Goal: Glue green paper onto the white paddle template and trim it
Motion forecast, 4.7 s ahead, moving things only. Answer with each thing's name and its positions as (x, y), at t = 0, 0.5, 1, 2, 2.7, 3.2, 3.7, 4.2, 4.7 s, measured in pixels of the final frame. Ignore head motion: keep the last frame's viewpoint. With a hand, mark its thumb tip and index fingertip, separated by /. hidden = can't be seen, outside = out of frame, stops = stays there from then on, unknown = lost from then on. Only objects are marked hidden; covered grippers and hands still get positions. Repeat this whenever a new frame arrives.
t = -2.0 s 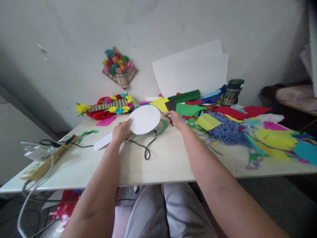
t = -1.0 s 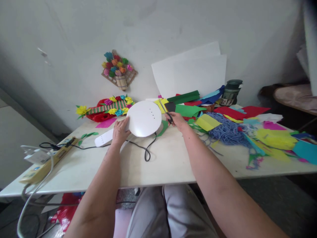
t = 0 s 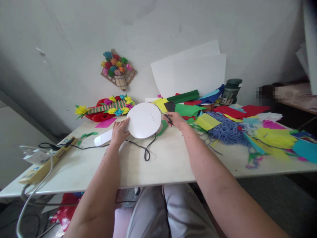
green and white paddle template: (137, 124) (135, 124) (135, 124) hidden (117, 114) (124, 107) (126, 112) (131, 112) (133, 111)
black-handled scissors: (165, 116) (165, 114) (165, 115) (165, 124) hidden hidden hidden hidden hidden
right hand: (162, 117)/(164, 119) (163, 116)/(165, 119) (162, 117)/(165, 119) (167, 123)/(167, 120) (149, 128)/(149, 130) (151, 129)/(152, 130) (154, 130)/(156, 131) (154, 131)/(156, 132) (156, 130)/(158, 131)

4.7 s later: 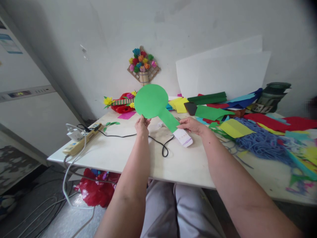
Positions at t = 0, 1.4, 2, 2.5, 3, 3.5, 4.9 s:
green and white paddle template: (156, 106) (152, 106) (154, 104) (168, 103) (170, 107) (161, 102) (157, 104)
left hand: (143, 114)/(144, 118) (143, 115)/(142, 116) (151, 115)/(148, 113) (162, 117)/(160, 114) (158, 117)/(157, 114) (155, 117)/(154, 114) (155, 118)/(153, 114)
right hand: (177, 128)/(178, 129) (186, 111)/(185, 114) (176, 115)/(176, 116) (171, 115)/(171, 121) (178, 113)/(179, 119) (192, 122)/(192, 120) (191, 123)/(190, 123)

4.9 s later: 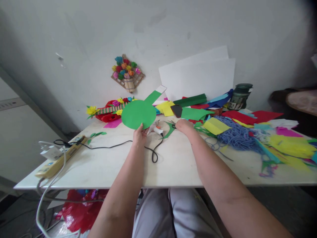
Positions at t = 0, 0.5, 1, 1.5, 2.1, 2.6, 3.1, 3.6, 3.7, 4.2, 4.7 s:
green and white paddle template: (144, 110) (142, 106) (143, 105) (144, 105) (148, 105) (149, 104) (149, 105) (146, 107) (146, 107) (149, 109) (154, 114)
black-handled scissors: (173, 124) (173, 118) (166, 118) (165, 120) (164, 117) (165, 116) (166, 115) (173, 123) (172, 126) (173, 131) (173, 131)
left hand: (143, 124)/(141, 121) (143, 123)/(140, 120) (143, 123)/(141, 120) (144, 123)/(141, 120) (147, 123)/(145, 120) (149, 123)/(148, 120) (149, 123)/(148, 119) (145, 123)/(143, 119) (145, 123)/(142, 119) (142, 123)/(139, 120) (138, 122)/(137, 119)
right hand: (178, 125)/(177, 125) (170, 122)/(173, 122) (163, 119)/(165, 118) (162, 122)/(162, 121) (160, 121)/(163, 118) (162, 119)/(165, 117) (164, 119)/(166, 118) (169, 127)/(174, 126) (170, 130)/(175, 128) (175, 111)/(177, 111) (190, 106)/(188, 110)

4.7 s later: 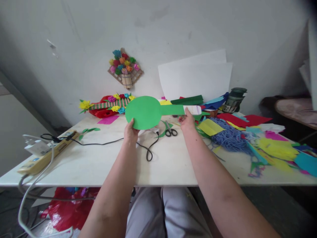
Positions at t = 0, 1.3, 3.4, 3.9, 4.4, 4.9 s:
green and white paddle template: (151, 112) (131, 111) hidden (137, 100) (140, 101) (120, 99)
right hand: (187, 107)/(185, 111) (186, 114)/(181, 116) (169, 116)/(169, 117) (166, 128)/(169, 124) (172, 128)/(172, 125) (152, 129)/(156, 127)

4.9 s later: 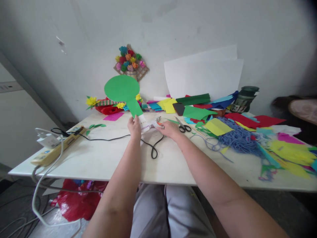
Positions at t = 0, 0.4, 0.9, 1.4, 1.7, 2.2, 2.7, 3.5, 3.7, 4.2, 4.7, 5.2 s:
green and white paddle template: (126, 95) (127, 94) (127, 94) (141, 96) (143, 91) (138, 94) (138, 92) (116, 93) (120, 94) (129, 93) (133, 94) (134, 92)
green paper offcut sheet: (196, 113) (196, 113) (196, 113) (196, 113) (191, 112) (179, 105) (162, 121) (160, 125) (158, 126) stops
left hand: (137, 116)/(139, 118) (137, 114)/(139, 117) (136, 114)/(138, 118) (145, 115)/(147, 117) (148, 114)/(148, 115) (141, 114)/(148, 114) (134, 115)/(147, 112) (123, 117)/(134, 110) (126, 117)/(137, 110) (132, 115)/(143, 109) (143, 114)/(149, 111) (146, 114)/(146, 112)
right hand: (157, 127)/(161, 125) (159, 129)/(161, 126) (159, 123)/(161, 121) (178, 113)/(178, 112) (192, 113)/(195, 107) (183, 103)/(184, 107) (164, 118)/(167, 123) (164, 122)/(168, 126) (161, 121)/(165, 126) (158, 121)/(164, 126) (156, 123)/(160, 126) (156, 121)/(158, 121)

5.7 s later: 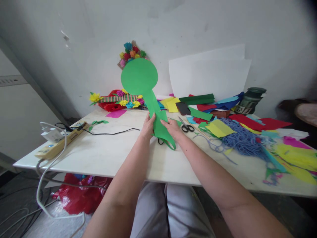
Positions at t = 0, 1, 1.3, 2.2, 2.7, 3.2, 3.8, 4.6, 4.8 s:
green and white paddle template: (144, 85) (147, 83) (154, 82) (155, 82) (155, 83) (155, 82) (147, 88) (131, 98) (127, 100)
green paper offcut sheet: (161, 128) (161, 129) (162, 131) (165, 132) (165, 132) (165, 132) (163, 129) (162, 130) (178, 115)
left hand: (155, 113)/(154, 110) (155, 114)/(154, 110) (160, 115)/(159, 111) (162, 117)/(161, 112) (162, 118)/(161, 115) (161, 117)/(162, 115) (156, 115)/(156, 114) (139, 110)/(152, 110) (136, 111)/(148, 109)
right hand: (160, 121)/(160, 123) (160, 122)/(158, 125) (162, 118)/(160, 121) (163, 118)/(162, 121) (163, 118)/(162, 121) (164, 118)/(163, 122) (167, 114)/(164, 122) (161, 123)/(166, 128) (181, 109)/(179, 113)

